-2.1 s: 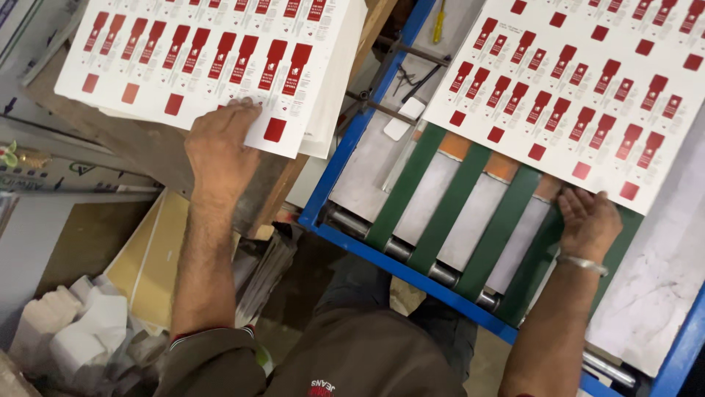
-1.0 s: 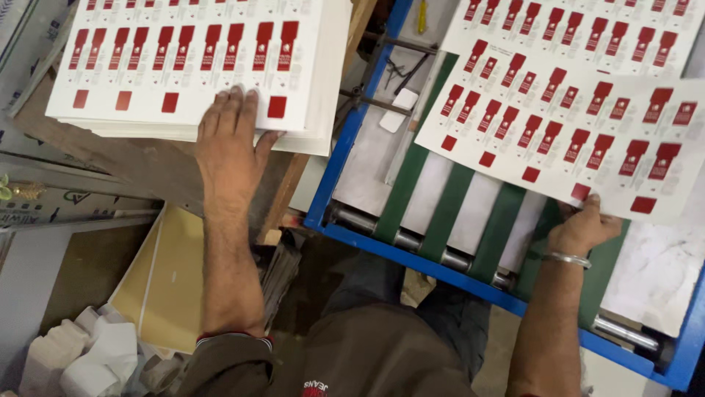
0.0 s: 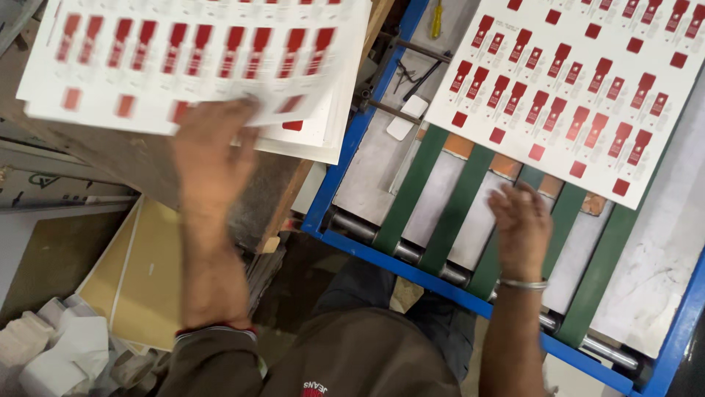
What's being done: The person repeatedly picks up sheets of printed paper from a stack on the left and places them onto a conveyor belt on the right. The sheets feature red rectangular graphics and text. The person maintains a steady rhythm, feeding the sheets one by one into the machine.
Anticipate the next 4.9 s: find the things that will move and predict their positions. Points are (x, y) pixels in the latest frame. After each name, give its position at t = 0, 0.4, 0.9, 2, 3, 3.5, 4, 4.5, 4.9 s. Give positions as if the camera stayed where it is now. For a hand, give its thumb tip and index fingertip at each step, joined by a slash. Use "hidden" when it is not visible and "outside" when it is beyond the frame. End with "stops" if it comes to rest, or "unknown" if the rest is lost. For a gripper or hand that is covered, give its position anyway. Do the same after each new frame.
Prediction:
white sheet with red print: (193, 44) (382, 108) (555, 162) (555, 117) (642, 17) (642, 17) (642, 17) (642, 17) hidden
white sheet with red print: hidden (127, 45) (195, 48) (205, 54) (355, 85) (557, 141) (556, 125) (590, 40) (590, 40)
white sheet with red print: hidden hidden hidden hidden (132, 28) (197, 33) (206, 43) (341, 86) (550, 112)
white sheet with red print: hidden hidden hidden hidden hidden hidden hidden (115, 32) (194, 39)
left hand: (266, 129)/(266, 106) (402, 219)/(400, 169) (272, 141)/(274, 107) (279, 153)/(276, 109) (430, 217)/(436, 173) (291, 145)/(276, 100) (286, 154)/(282, 113) (386, 200)/(393, 163) (308, 147)/(285, 97)
right hand: (526, 196)/(520, 186) (486, 186)/(496, 165) (588, 236)/(599, 225) (580, 192)/(587, 187) (464, 192)/(467, 163) (600, 220)/(617, 206) (602, 206)/(593, 195) (451, 207)/(448, 178) (572, 203)/(584, 197)

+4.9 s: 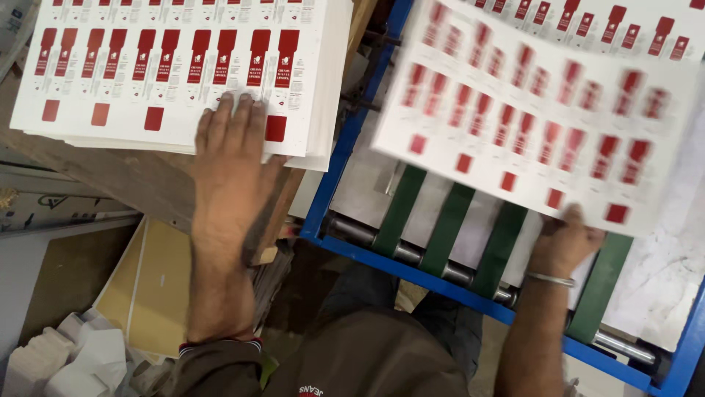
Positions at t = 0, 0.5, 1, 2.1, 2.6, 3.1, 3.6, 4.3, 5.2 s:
white sheet with red print: (540, 116) (536, 158) (554, 55) (554, 55) (554, 55) (554, 55) hidden hidden hidden
white sheet with red print: (171, 55) (176, 64) (176, 65) (529, 176) (528, 166) (556, 48) stops
white sheet with red print: hidden hidden hidden (179, 66) (185, 66) (187, 60) (356, 134) (527, 189) (545, 134)
white sheet with red print: hidden hidden hidden hidden hidden hidden (111, 62) (176, 64) (162, 61)
left hand: (295, 157)/(269, 108) (264, 156)/(266, 123) (248, 157)/(251, 121) (270, 147)/(267, 118) (272, 151)/(268, 120) (263, 146)/(273, 119) (386, 247)/(382, 196) (267, 146)/(258, 117) (224, 134)/(229, 106)
right hand: (574, 200)/(586, 194) (582, 231)/(598, 215) (554, 225)/(549, 219) (602, 263)/(609, 262) (600, 243)/(599, 230) (537, 231)/(534, 218) (491, 210)/(503, 187) (594, 268)/(601, 274) (542, 235)/(543, 224)

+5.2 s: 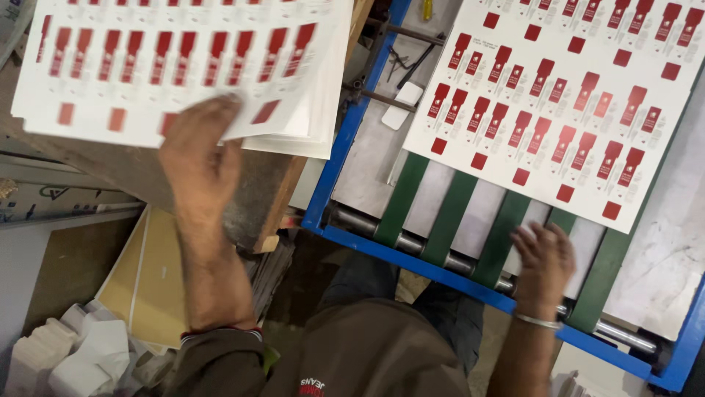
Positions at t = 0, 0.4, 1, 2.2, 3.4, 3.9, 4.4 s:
white sheet with red print: (176, 53) (348, 102) (544, 177) (582, 37) stops
white sheet with red print: hidden (112, 49) (194, 50) (193, 51) (554, 141) (545, 152) (550, 128)
white sheet with red print: hidden hidden hidden hidden (186, 34) (186, 47) (187, 51)
left hand: (235, 127)/(241, 99) (417, 231)/(419, 183) (280, 132)/(277, 105) (274, 144)/(264, 105) (300, 134)/(274, 87) (281, 138)/(273, 108) (274, 143)/(270, 112)
right hand: (549, 234)/(550, 223) (446, 206)/(446, 174) (594, 254)/(608, 247) (578, 211)/(609, 204) (597, 215)/(607, 216) (596, 222)/(609, 207) (587, 215)/(584, 208)

